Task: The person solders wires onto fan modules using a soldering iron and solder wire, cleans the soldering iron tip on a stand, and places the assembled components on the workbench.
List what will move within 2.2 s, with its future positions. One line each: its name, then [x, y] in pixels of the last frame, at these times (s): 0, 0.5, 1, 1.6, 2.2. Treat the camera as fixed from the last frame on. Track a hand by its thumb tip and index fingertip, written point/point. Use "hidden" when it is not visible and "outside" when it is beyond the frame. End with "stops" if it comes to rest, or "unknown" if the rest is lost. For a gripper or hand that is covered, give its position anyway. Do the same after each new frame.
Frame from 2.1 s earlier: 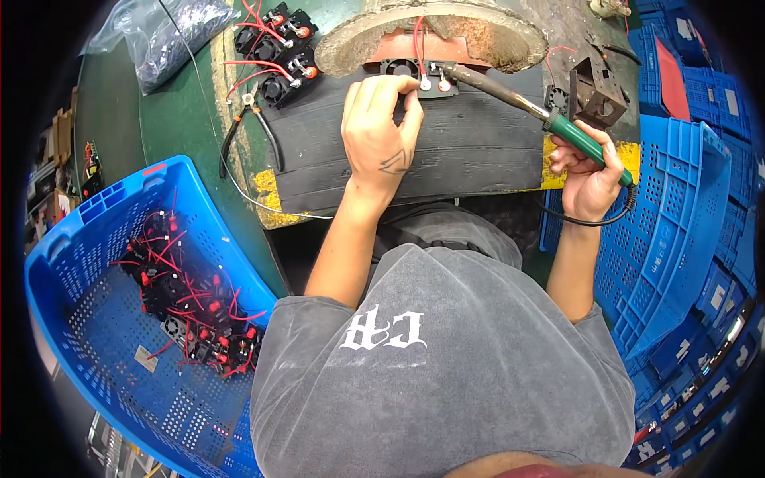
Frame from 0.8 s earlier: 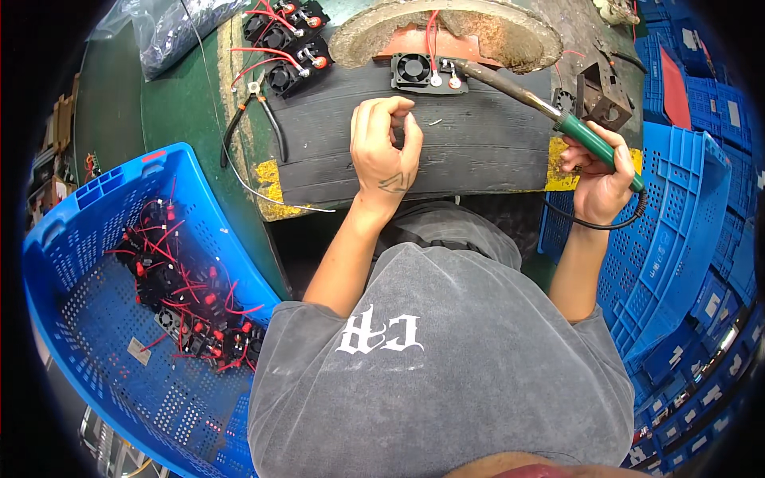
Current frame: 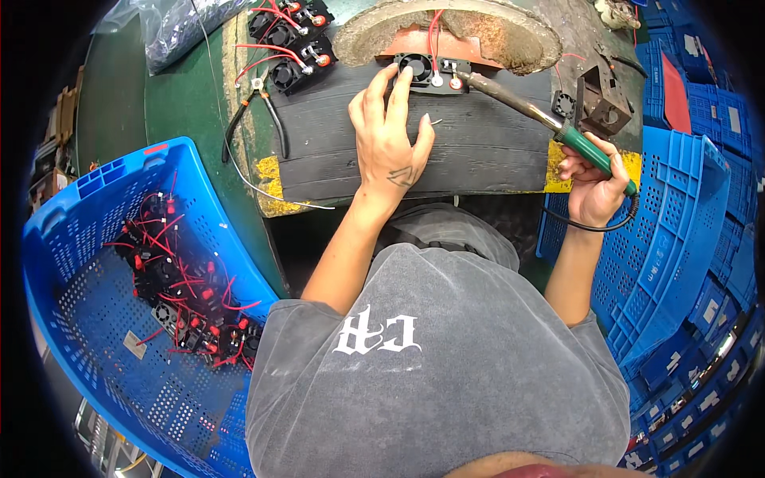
green-handled soldering iron: [555, 124] [550, 117] [550, 116] [547, 140] [568, 172]
right hand: [619, 157]/[587, 133] [614, 146]/[583, 124] [612, 145]/[581, 123] [597, 176]/[572, 153] [600, 214]/[586, 191]

